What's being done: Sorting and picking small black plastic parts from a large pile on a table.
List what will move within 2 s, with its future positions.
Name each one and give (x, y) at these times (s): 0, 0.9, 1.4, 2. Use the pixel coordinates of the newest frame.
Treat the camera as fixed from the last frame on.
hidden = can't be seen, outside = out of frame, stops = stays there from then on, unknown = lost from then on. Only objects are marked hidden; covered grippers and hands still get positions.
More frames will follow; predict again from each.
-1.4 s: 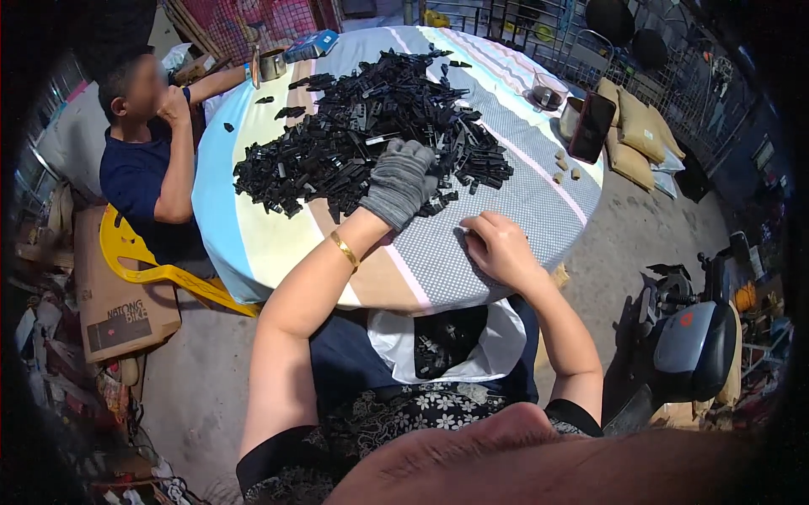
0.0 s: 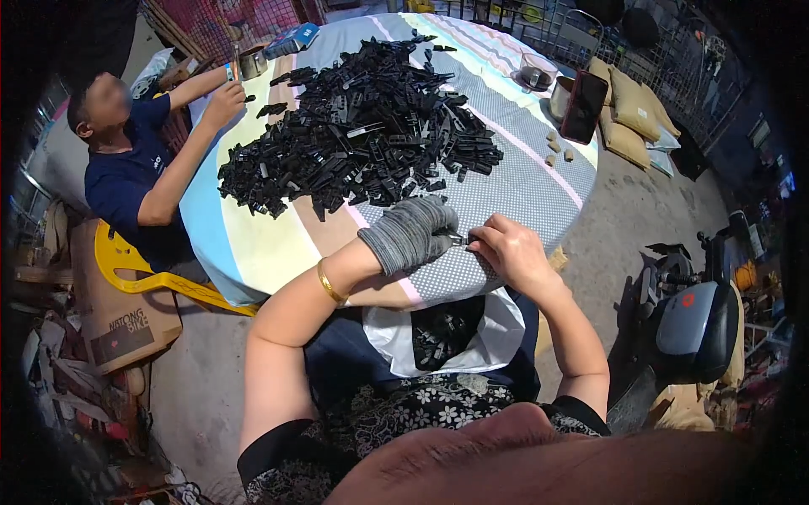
small black plastic part: (460, 240) (478, 242) stops

